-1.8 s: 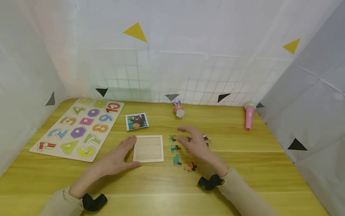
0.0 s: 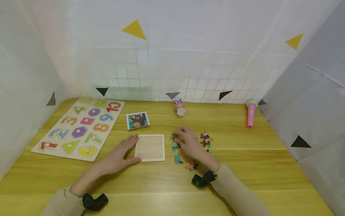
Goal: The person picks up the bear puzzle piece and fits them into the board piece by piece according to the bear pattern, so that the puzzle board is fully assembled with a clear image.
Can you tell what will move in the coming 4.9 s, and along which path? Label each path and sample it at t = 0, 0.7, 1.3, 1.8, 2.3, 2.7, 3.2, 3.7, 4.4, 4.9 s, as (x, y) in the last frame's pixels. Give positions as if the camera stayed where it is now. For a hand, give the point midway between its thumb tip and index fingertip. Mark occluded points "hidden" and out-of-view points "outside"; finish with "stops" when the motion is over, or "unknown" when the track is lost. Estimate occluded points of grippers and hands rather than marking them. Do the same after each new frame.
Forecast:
green corner jigsaw piece: (173, 137) (171, 138) (159, 138) (146, 139) (142, 140) stops
right hand: (176, 137) (175, 137) (164, 137) (150, 138) (146, 140) (146, 140) (147, 137) (147, 137) (147, 137) (151, 137)

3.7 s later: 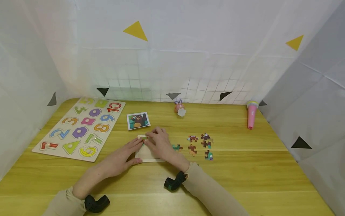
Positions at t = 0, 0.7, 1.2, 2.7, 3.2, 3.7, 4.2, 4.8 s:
right hand: (148, 137) (148, 138) (152, 138) (197, 137) stops

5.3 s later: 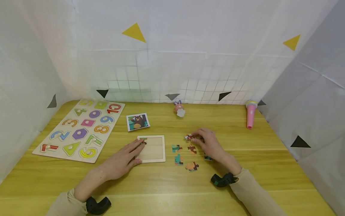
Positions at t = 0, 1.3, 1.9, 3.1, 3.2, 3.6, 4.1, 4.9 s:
brown bear-face jigsaw piece: (189, 137) (187, 137) (172, 138) (149, 138) stops
right hand: (195, 138) (192, 138) (176, 140) (155, 139) stops

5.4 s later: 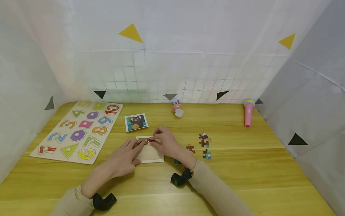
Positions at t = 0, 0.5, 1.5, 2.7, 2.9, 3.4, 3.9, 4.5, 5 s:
right hand: (153, 142) (153, 139) (153, 139) (164, 139) (176, 136) (205, 130) (208, 134) stops

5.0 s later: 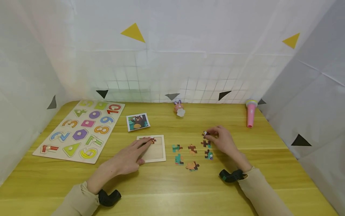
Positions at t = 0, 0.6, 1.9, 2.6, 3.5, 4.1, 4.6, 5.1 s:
dark purple corner jigsaw piece: (206, 134) (206, 134) (205, 134) (193, 133) (159, 134) (158, 138) stops
right hand: (210, 135) (211, 135) (209, 133) (197, 133) (163, 134) (162, 138) stops

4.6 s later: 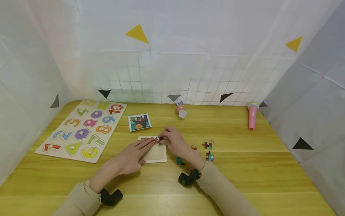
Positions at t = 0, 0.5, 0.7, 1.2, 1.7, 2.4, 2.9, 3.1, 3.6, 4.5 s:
right hand: (163, 140) (163, 141) (163, 141) (163, 141) (163, 141) (163, 141) (164, 140) (164, 140) (164, 141) (184, 149)

